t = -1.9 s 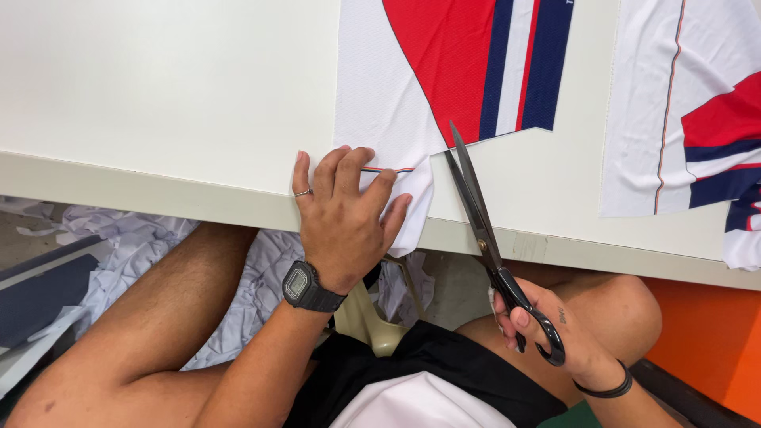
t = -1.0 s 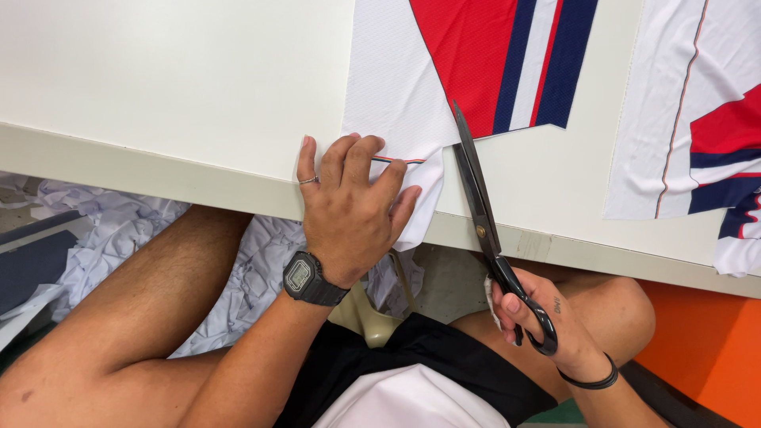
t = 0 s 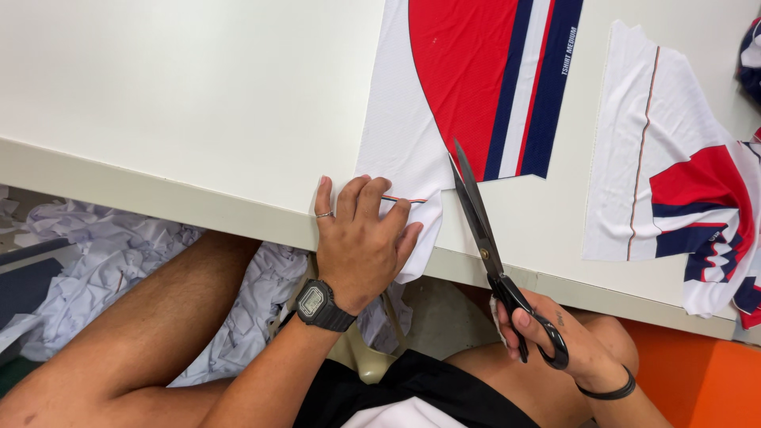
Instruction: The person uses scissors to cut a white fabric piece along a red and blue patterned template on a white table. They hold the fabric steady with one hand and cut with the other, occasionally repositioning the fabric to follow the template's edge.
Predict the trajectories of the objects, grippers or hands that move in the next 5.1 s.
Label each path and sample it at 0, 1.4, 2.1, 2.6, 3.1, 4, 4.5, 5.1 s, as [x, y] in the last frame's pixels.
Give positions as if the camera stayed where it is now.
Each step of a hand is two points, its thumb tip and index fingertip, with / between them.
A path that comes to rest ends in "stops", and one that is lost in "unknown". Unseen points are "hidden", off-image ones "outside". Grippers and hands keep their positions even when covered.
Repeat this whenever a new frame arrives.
black-handled tailor scissors: [487, 254] [491, 224] [486, 204] [480, 210] [470, 205] [459, 192] [461, 200] [457, 194]
white fabric offcut strip: [402, 155] [405, 152] [408, 148] [407, 153] [403, 153] [401, 148] [368, 128] [384, 97]
left hand: [415, 225]/[403, 205] [416, 225]/[405, 205] [418, 225]/[406, 204] [419, 230]/[405, 210] [416, 228]/[405, 212] [407, 210]/[400, 204] [340, 124]/[317, 92] [386, 107]/[374, 88]
right hand: [519, 309]/[504, 325] [525, 274]/[519, 294] [520, 252]/[519, 275] [512, 256]/[513, 285] [505, 248]/[495, 280] [478, 233]/[474, 267] [476, 237]/[472, 274] [472, 230]/[469, 268]

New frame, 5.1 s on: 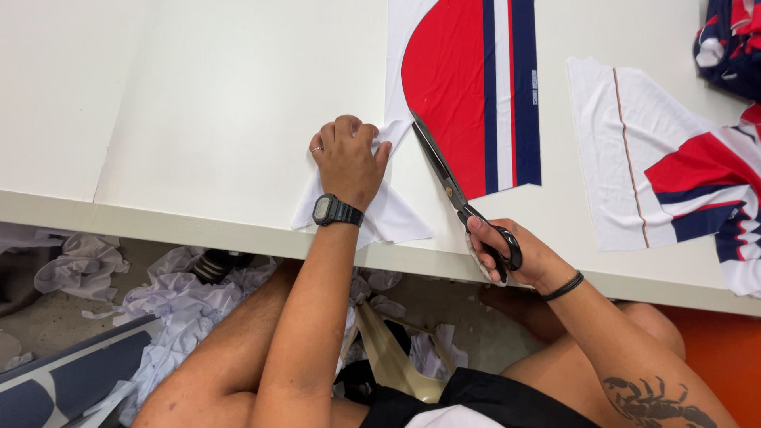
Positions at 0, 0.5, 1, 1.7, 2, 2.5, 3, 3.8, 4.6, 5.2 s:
black-handled tailor scissors: [453, 193] [451, 193] [444, 184] [430, 171] [426, 170] [425, 160] [424, 158] [410, 149] [428, 181] [518, 158]
red, navy and white striped fabric panel: [471, 88] [471, 88] [471, 88] [471, 88] [471, 88] [471, 88] [471, 88] [471, 88] [485, 81] [489, 113]
white fabric offcut strip: [383, 140] [384, 137] [383, 137] [380, 132] [378, 133] [377, 128] [378, 126] [376, 123] [378, 128] [378, 189]
left hand: [386, 147]/[375, 136] [382, 142]/[374, 138] [376, 138]/[370, 139] [371, 136]/[366, 136] [369, 136]/[364, 137] [366, 135]/[361, 133] [365, 134]/[360, 132] [362, 134]/[356, 133] [362, 132]/[357, 133] [363, 205]/[356, 201]
right hand: [472, 215]/[482, 252] [464, 221]/[478, 256] [459, 207]/[465, 244] [440, 194]/[444, 231] [434, 193]/[441, 230] [439, 181]/[442, 221] [433, 177]/[437, 216] [416, 164]/[414, 204] [446, 205]/[441, 241] [531, 207]/[550, 188]

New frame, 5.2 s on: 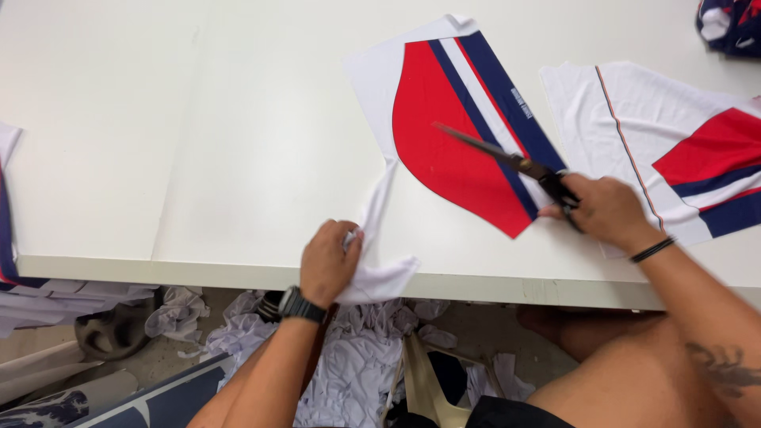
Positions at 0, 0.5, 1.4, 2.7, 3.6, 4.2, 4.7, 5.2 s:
black-handled tailor scissors: [518, 163] [530, 239] [476, 232] [469, 226] [457, 231] [450, 223] [451, 218] [448, 211]
red, navy and white striped fabric panel: [467, 128] [479, 121] [416, 136] stops
white fabric offcut strip: [372, 216] [393, 203] [406, 168] [408, 169] [403, 166] stops
left hand: [359, 233]/[354, 230] [381, 211]/[373, 193] [414, 188]/[408, 187] [412, 187]/[409, 189] [407, 186]/[405, 188] [390, 182]/[388, 184] [390, 180]/[388, 183] [381, 179]/[378, 180]
right hand: [539, 213]/[560, 189] [547, 305]/[552, 306] [500, 263]/[511, 289] [499, 247]/[503, 280] [474, 258]/[489, 289] [470, 249]/[477, 283] [465, 248]/[480, 279] [469, 233]/[471, 267]

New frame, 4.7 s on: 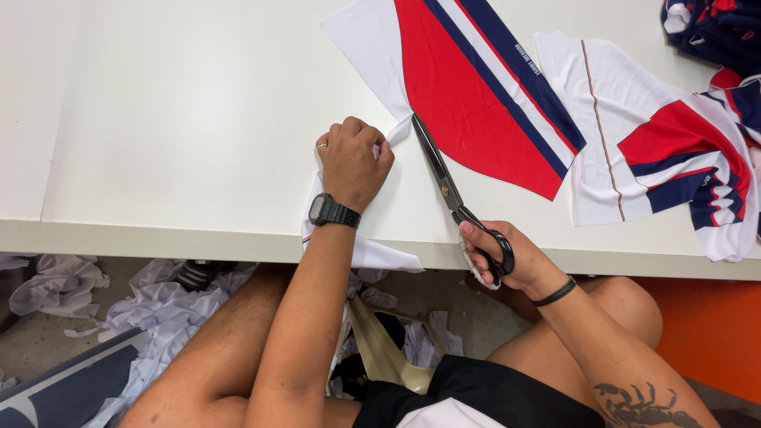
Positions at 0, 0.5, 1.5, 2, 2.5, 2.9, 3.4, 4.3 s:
black-handled tailor scissors: [449, 191] [448, 184] [437, 177] [434, 173] [432, 164] [431, 161] [429, 157] [466, 185]
white fabric offcut strip: [398, 131] [393, 131] [390, 122] [390, 122] [388, 120] [389, 118] [387, 117] [383, 113]
left hand: [383, 147]/[381, 150] [373, 146]/[370, 146] [370, 139]/[367, 143] [370, 139]/[367, 142] [368, 137]/[365, 142] [368, 137]/[365, 141] [367, 136]/[363, 141] [359, 124]/[355, 129]
right hand: [463, 222]/[474, 253] [470, 207]/[464, 242] [458, 199]/[452, 237] [447, 196]/[447, 232] [452, 181]/[444, 222] [445, 182]/[442, 220] [447, 170]/[439, 212] [472, 223]/[476, 243]

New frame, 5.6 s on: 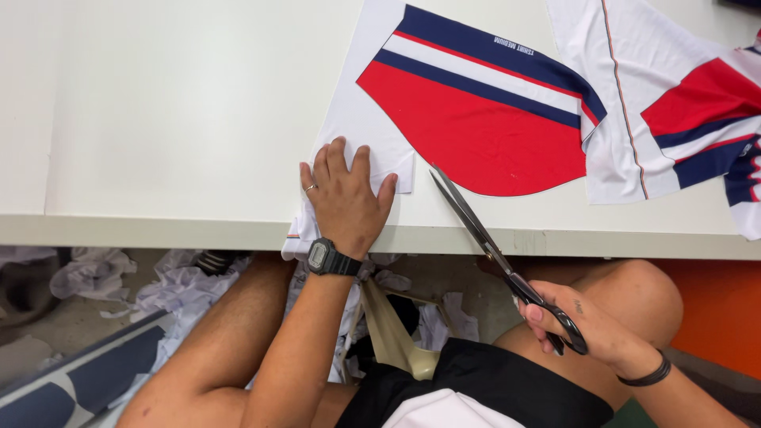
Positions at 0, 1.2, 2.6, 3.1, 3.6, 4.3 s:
black-handled tailor scissors: [495, 253] [465, 208] [453, 191] [440, 177] [437, 174] [427, 161]
white fabric offcut strip: [369, 149] [365, 147] [356, 145] stops
right hand: [525, 306]/[527, 316] [492, 246]/[505, 269] [479, 226]/[502, 247] [472, 200]/[483, 229] [470, 197]/[487, 227] [460, 179]/[478, 211]

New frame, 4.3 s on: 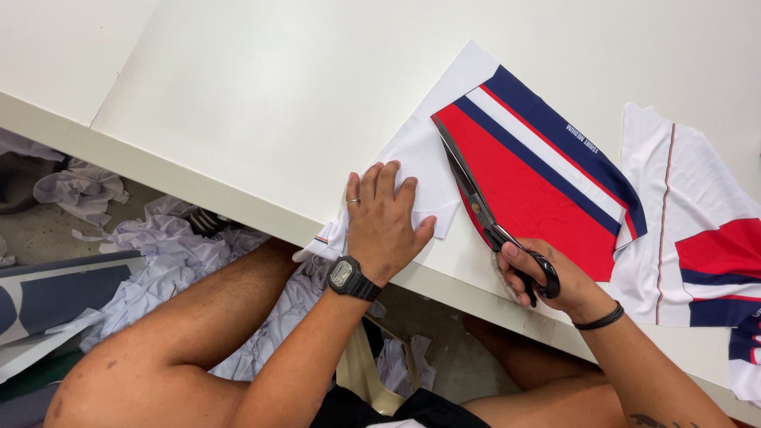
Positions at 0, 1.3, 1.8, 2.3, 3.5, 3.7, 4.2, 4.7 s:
black-handled tailor scissors: [480, 209] [478, 181] [520, 209] hidden [543, 75] [480, 102] [564, 269] [502, 309]
red, navy and white striped fabric panel: [541, 182] [541, 182] [541, 182] hidden [494, 78] [483, 67] [493, 114] [475, 132]
white fabric offcut strip: [419, 170] [418, 169] [416, 251] outside hidden hidden hidden hidden
left hand: [429, 222]/[412, 181] [431, 225]/[414, 187] [402, 223]/[404, 215] outside [359, 160]/[348, 117] [377, 192]/[369, 152] [412, 257]/[402, 211] [418, 258]/[408, 224]
right hand: [507, 240]/[511, 275] [511, 210]/[510, 245] [537, 221]/[529, 258] unknown

